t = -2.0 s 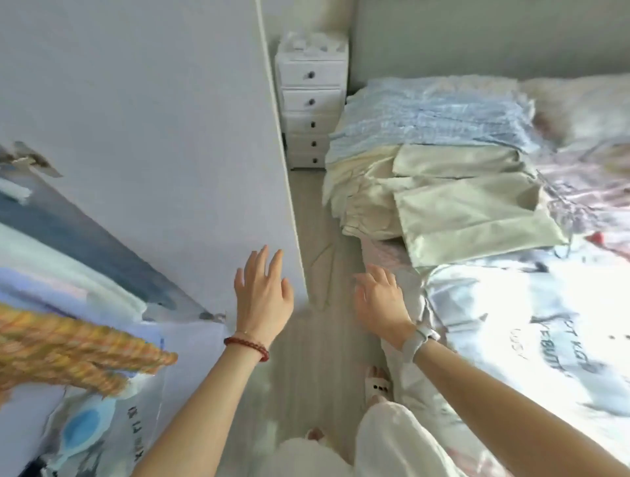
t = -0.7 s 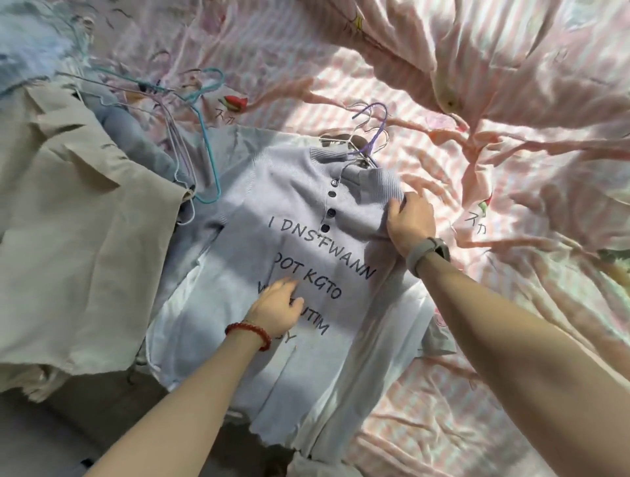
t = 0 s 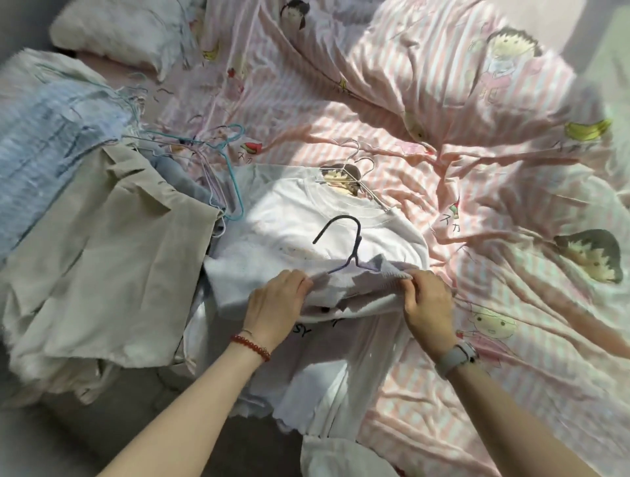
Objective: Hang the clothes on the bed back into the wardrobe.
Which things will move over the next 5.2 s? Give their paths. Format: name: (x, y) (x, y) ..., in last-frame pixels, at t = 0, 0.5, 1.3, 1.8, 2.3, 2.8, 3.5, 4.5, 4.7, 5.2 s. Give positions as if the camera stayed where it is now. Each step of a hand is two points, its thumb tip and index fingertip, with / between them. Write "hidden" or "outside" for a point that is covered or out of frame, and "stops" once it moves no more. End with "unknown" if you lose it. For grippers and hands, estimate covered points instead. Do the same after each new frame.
grey lettered sweater on purple hanger: (315, 315) (245, 407) outside outside outside outside stops
white sequin-print top on hanger: (310, 226) (310, 226) (310, 226) (310, 226) (310, 226) (310, 226) (310, 226) (310, 226) (310, 226) (297, 299)
left hand: (307, 277)/(300, 284) outside unknown
right hand: (405, 279)/(398, 277) (220, 385)/(221, 360) unknown

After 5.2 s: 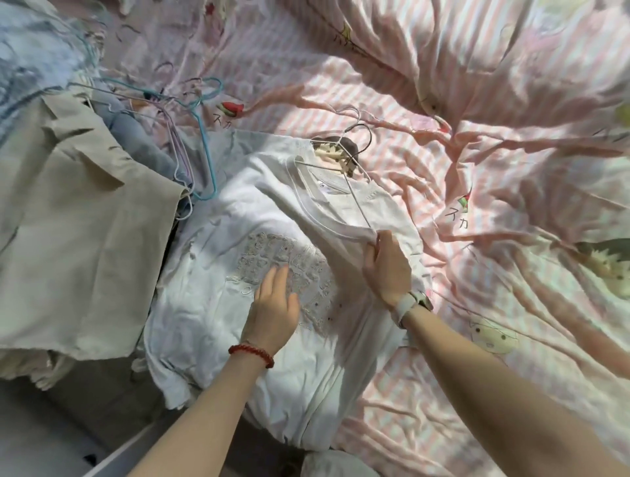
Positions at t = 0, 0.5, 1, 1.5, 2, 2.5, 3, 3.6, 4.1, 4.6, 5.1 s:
white sequin-print top on hanger: (281, 285) (288, 351) (210, 408) outside outside hidden hidden hidden hidden hidden hidden
left hand: (290, 291)/(285, 261) (285, 294)/(281, 290) outside outside unknown
right hand: (370, 243)/(373, 242) (402, 339)/(415, 354) (203, 416)/(213, 385) outside unknown

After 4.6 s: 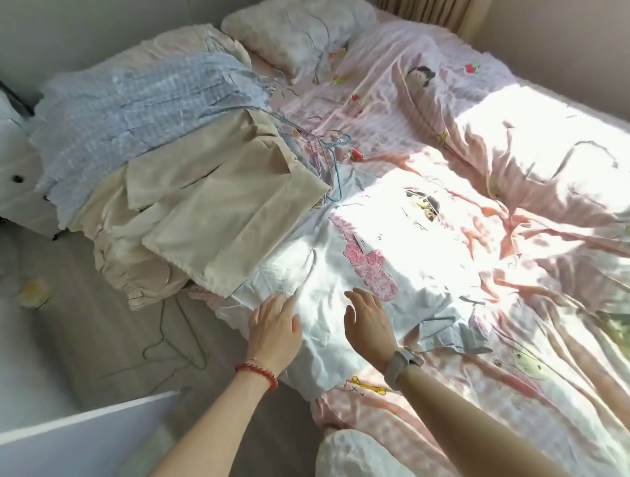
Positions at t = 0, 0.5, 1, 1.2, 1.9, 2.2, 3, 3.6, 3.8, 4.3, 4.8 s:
white pink-paw-print T-shirt on hanger: (359, 270) (359, 270) (348, 284) (349, 282) (328, 294) (333, 292) (322, 364) (166, 454) outside outside hidden
left hand: (295, 309)/(296, 288) (377, 294)/(381, 277) (350, 328)/(360, 308) (354, 315)/(360, 309) (340, 358)/(350, 335) (340, 365)/(351, 359) (318, 338)/(316, 327) outside outside unknown
right hand: (349, 306)/(347, 288) (422, 305)/(424, 291) (392, 351)/(391, 338) (391, 346)/(391, 337) (397, 357)/(400, 350) (413, 333)/(426, 329) (433, 436)/(444, 446) (172, 417)/(183, 395) outside unknown

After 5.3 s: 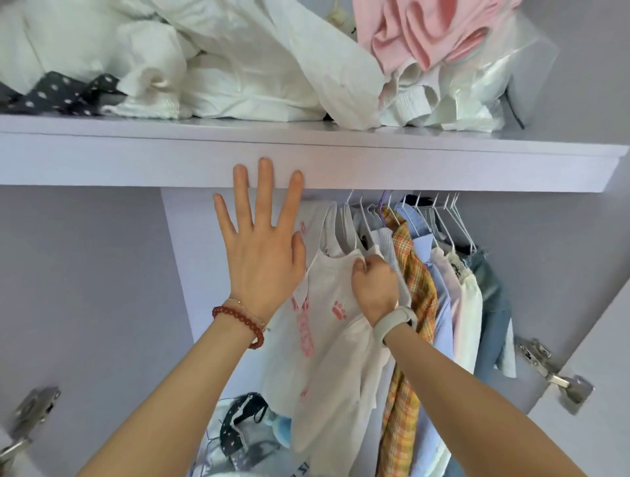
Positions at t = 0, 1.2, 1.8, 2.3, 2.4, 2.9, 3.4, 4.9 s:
left hand: (291, 229)/(290, 171) outside unknown
right hand: (362, 257)/(359, 270) outside unknown

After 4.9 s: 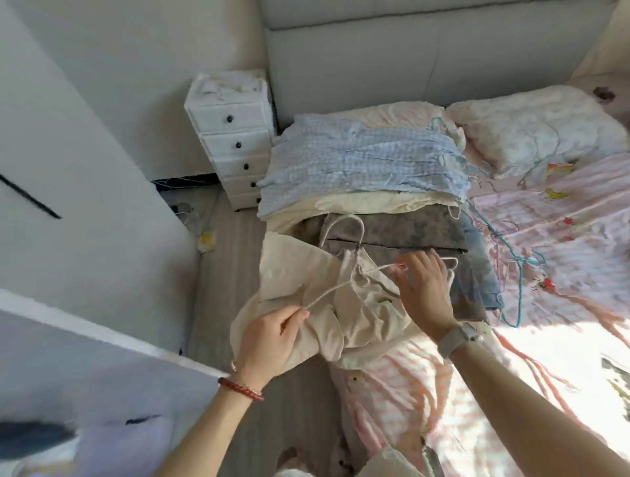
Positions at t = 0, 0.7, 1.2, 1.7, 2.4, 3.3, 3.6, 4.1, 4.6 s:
beige trousers on hanger: (320, 305) outside outside outside outside hidden hidden outside hidden
left hand: (304, 312)/(307, 311) outside outside outside unknown
right hand: (393, 263)/(398, 268) outside outside outside unknown

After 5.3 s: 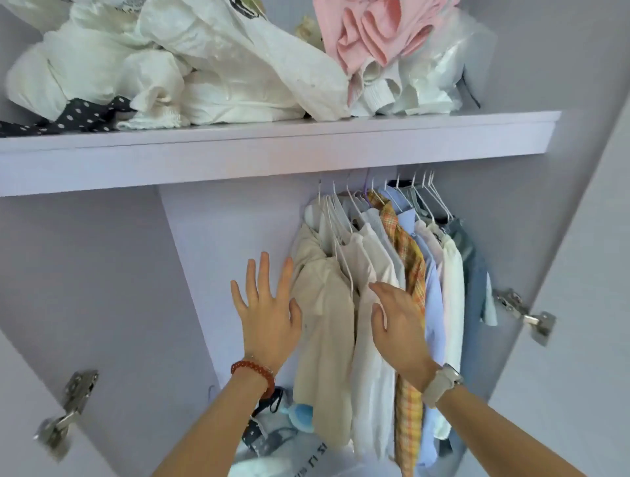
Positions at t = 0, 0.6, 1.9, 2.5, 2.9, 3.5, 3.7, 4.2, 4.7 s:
left hand: (289, 300)/(286, 257) outside unknown
right hand: (379, 307)/(370, 289) outside unknown

